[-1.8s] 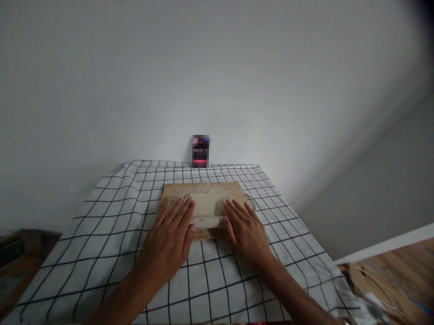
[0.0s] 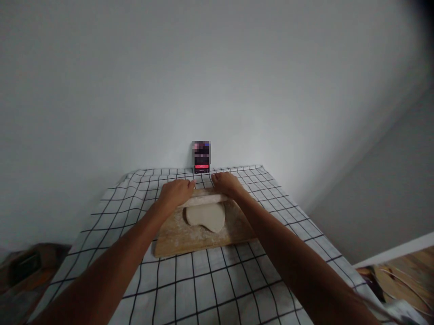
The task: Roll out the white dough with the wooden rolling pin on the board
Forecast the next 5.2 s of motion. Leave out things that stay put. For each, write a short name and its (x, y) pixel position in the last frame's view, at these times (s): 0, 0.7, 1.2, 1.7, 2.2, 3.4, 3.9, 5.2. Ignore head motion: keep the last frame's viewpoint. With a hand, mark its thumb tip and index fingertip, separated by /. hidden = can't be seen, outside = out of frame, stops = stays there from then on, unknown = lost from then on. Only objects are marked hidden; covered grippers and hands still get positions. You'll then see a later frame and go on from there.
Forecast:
wooden rolling pin: (205, 200) (206, 203) (204, 206) (220, 174) (215, 176) (215, 178) (215, 177) (214, 180)
left hand: (196, 181)/(187, 190) (192, 191)/(191, 195) (178, 181)/(189, 191) (199, 191)/(199, 194) (204, 237)/(210, 199) (194, 200)/(198, 196) (202, 240)/(213, 208) (220, 213)/(216, 193)
right hand: (213, 176)/(216, 183) (217, 186)/(219, 192) (219, 192)/(223, 206) (223, 175)/(225, 190) (216, 182)/(226, 196) (214, 191)/(220, 202) (214, 190)/(219, 200) (215, 191)/(223, 196)

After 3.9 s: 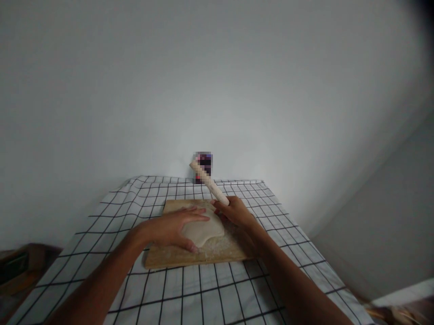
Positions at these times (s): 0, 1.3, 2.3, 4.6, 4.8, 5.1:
wooden rolling pin: (214, 189) (213, 192) (204, 223) (207, 215) stops
left hand: (196, 254)/(210, 221) (216, 227)/(214, 205) (195, 213)/(199, 205) (197, 205)/(195, 206) unknown
right hand: (212, 202)/(217, 213) (213, 203)/(221, 209) (213, 222)/(223, 229) (221, 205)/(219, 203) stops

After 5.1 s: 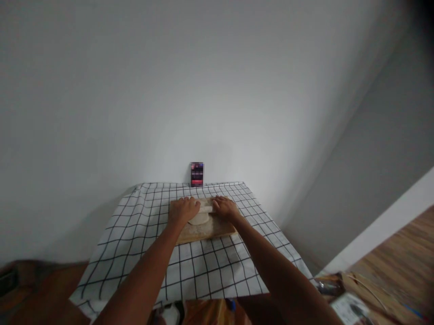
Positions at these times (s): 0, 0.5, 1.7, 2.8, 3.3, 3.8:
right hand: (214, 202)/(212, 201) (214, 202)/(212, 200) (214, 202)/(214, 205) (211, 195)/(212, 198) (212, 198)/(213, 199) (217, 207)/(217, 211)

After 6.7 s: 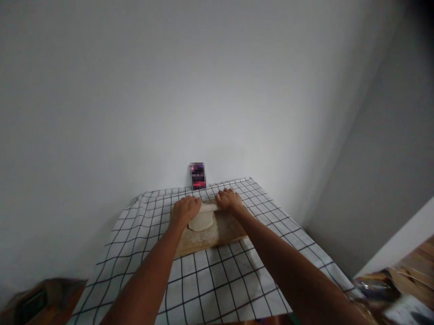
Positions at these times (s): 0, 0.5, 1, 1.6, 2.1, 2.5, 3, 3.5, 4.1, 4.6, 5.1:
wooden rolling pin: (207, 208) (207, 203) (207, 202) (207, 203) (208, 206) (208, 209) (209, 212) (208, 215) (206, 210) (206, 211) (210, 218)
right hand: (218, 194)/(219, 198) (217, 189)/(220, 192) (215, 188)/(218, 189) (215, 191)/(218, 194) (219, 197)/(219, 200) (220, 202)/(220, 204) (221, 206)/(221, 210) (220, 209)/(220, 210) (216, 201)/(215, 201) (216, 201)/(216, 201) (221, 213)/(219, 215)

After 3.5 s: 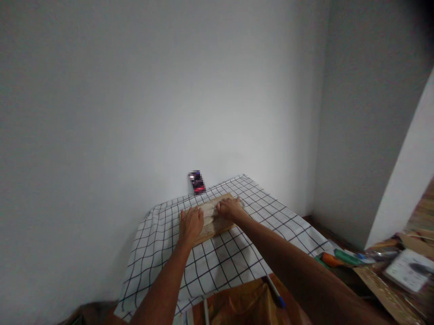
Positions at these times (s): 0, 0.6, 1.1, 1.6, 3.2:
left hand: (201, 212)/(201, 208) (200, 205)/(199, 202) (201, 206)/(201, 204) (203, 216)/(203, 209) (199, 197)/(198, 201)
right hand: (219, 206)/(220, 207) (215, 201)/(215, 201) (216, 201)/(216, 201) (219, 209)/(220, 211) (213, 192)/(216, 192)

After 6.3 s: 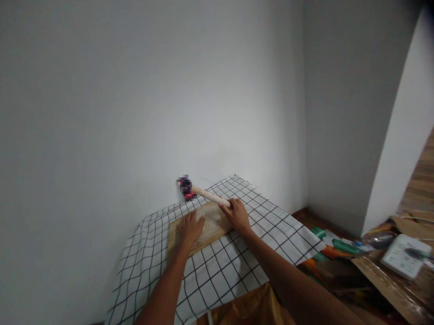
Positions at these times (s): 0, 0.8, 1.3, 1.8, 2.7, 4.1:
left hand: (203, 217)/(196, 212) (207, 233)/(201, 219) (204, 247)/(199, 230) (206, 226)/(203, 219) (207, 232)/(201, 223) (206, 227)/(205, 217)

